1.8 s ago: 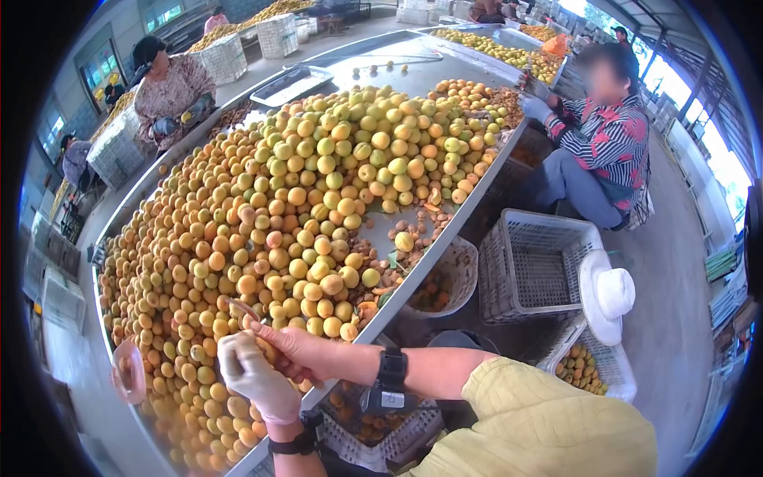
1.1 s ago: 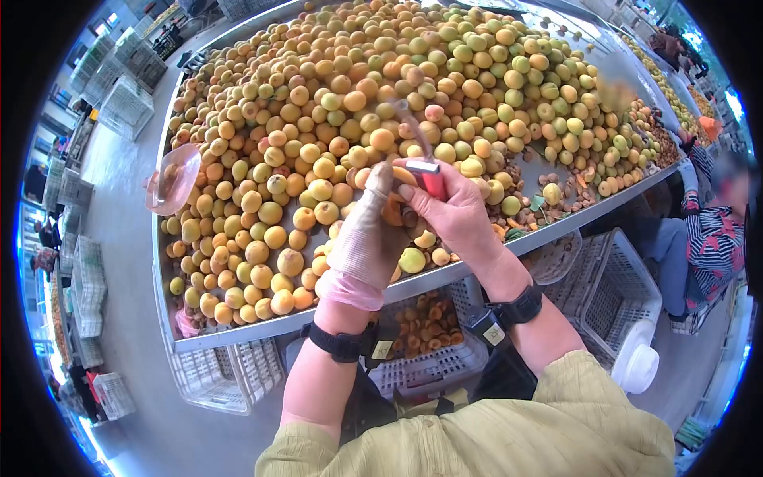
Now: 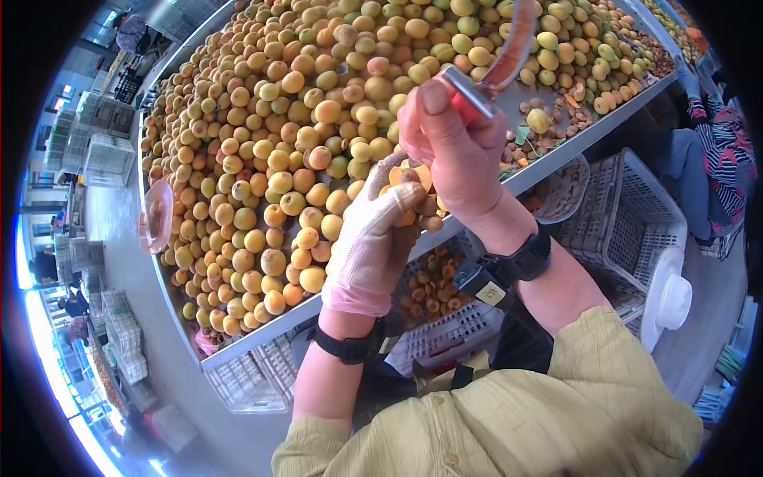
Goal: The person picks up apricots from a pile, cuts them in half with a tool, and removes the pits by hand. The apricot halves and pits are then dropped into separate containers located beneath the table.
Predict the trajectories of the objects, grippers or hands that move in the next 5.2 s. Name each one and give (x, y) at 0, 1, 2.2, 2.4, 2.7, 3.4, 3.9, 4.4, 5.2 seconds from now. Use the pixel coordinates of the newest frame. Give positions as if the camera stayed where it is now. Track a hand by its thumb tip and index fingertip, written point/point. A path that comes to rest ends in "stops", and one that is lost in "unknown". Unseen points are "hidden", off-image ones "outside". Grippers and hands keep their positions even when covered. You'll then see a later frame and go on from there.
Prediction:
curved knife with red handle: (479, 91) (436, 79) (423, 65) (363, 151) (392, 128) (394, 109) (320, 183) (289, 177) (266, 139)
orange apricot: (411, 191) (398, 196) (378, 184) (367, 189) (379, 187) hidden hidden hidden hidden
left hand: (415, 186)/(413, 153) (386, 179)/(400, 174) (349, 150)/(385, 161) (337, 154)/(374, 166) (384, 181)/(394, 173) (309, 205)/(309, 186) (190, 248)/(186, 238) (187, 253)/(182, 240) (216, 223)/(239, 190)
right hand: (426, 89)/(420, 119) (409, 74)/(416, 136) (401, 97)/(404, 108) (359, 183)/(369, 164) (385, 145)/(394, 132) (383, 133)/(396, 120) (329, 195)/(328, 182) (301, 194)/(296, 172) (249, 206)/(262, 149)

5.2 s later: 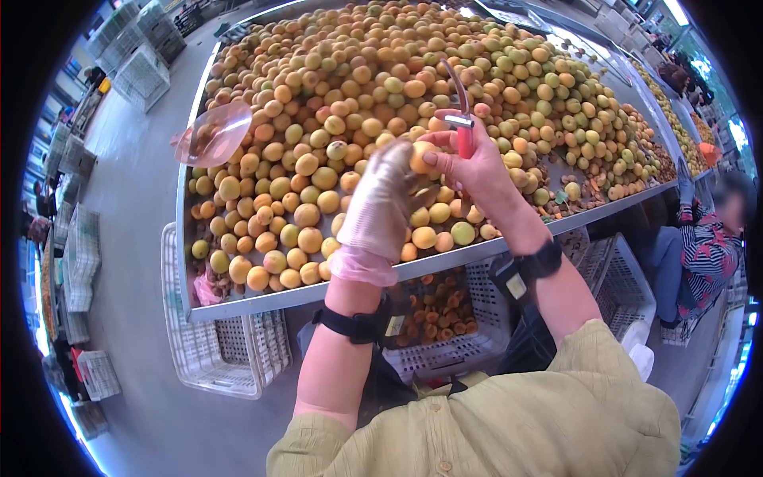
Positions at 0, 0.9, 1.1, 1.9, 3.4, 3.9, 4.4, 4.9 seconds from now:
curved knife with red handle: (463, 117) (516, 166) (514, 166) (505, 174) (488, 187) (528, 191) (500, 177) (487, 177)
orange apricot: (422, 156) (456, 143) (465, 141) (468, 150) (473, 151) (507, 170) (500, 159) (486, 161)
left hand: (396, 149)/(406, 139) (460, 143)/(453, 126) (459, 139)/(458, 125) (474, 144)/(465, 133) (470, 152)/(477, 142) (512, 164)/(501, 155) (507, 153)/(500, 154) (484, 149)/(483, 155)
right hand: (428, 154)/(437, 122) (516, 179)/(504, 179) (515, 175)/(501, 179) (502, 182)/(502, 195) (488, 193)/(484, 196) (532, 204)/(525, 211) (501, 190)/(495, 187) (486, 189)/(488, 189)

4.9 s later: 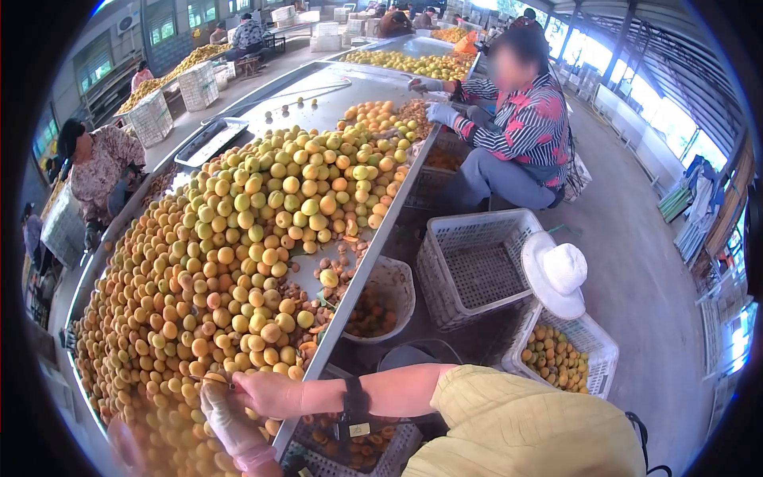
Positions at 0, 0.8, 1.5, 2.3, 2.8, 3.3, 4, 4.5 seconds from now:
curved knife with red handle: (231, 384) (229, 343) (215, 384) (217, 390) (219, 382) (222, 377) (220, 373) (236, 321)
orange apricot: (215, 384) (216, 376) hidden hidden hidden (231, 403) (236, 400) (235, 387)
left hand: (200, 389)/(214, 374) (226, 386)/(213, 373) (194, 397)/(205, 392) (208, 398)/(212, 388) (202, 396)/(208, 391) (203, 398)/(217, 402) (208, 385)/(222, 371) (217, 383)/(227, 373)
right hand: (236, 396)/(243, 387) (226, 356)/(227, 355) (211, 400)/(218, 395) (209, 399)/(223, 390) (216, 391)/(222, 401) (218, 388)/(224, 401) (215, 386)/(214, 376) (221, 323)/(226, 343)

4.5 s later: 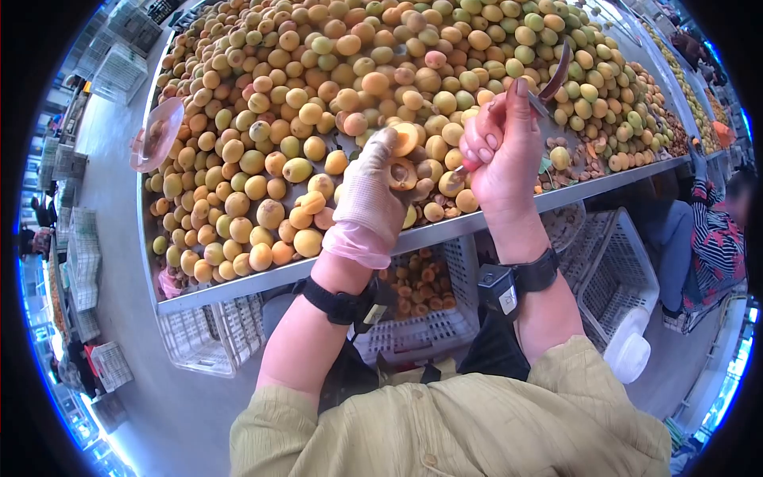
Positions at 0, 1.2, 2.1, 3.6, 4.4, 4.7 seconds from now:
curved knife with red handle: (536, 103) (498, 115) (490, 109) (468, 100) (495, 103) (485, 128)
orange apricot: (403, 155) (416, 160) (411, 183) hidden hidden hidden
yellow-orange apricot: hidden hidden hidden hidden (339, 206) (379, 159)
left hand: (388, 132)/(406, 133) (401, 146)/(414, 146) (395, 154)/(415, 159) (411, 274)/(411, 236) (331, 213)/(349, 191) (389, 172)/(376, 130)
right hand: (511, 83)/(484, 106) (477, 97)/(457, 136) (488, 88)/(459, 127) (443, 112)/(453, 113) (480, 112)/(489, 109) (485, 142)/(471, 144)

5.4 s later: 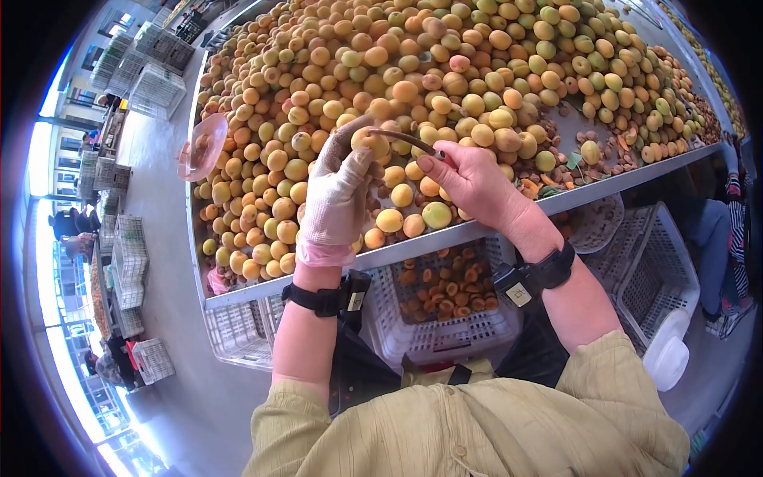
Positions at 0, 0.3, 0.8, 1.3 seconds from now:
curved knife with red handle: (427, 149) (406, 163) (404, 158) (412, 151)
yellow-orange apricot: (370, 143) (351, 151) (361, 142) (369, 139)
left hand: (364, 145)/(371, 124) (346, 155)/(349, 128) (352, 144)/(364, 120) (361, 139)/(383, 120)
right hand: (418, 163)/(437, 177) (393, 176)/(414, 188) (384, 172)/(401, 174) (396, 171)/(405, 172)

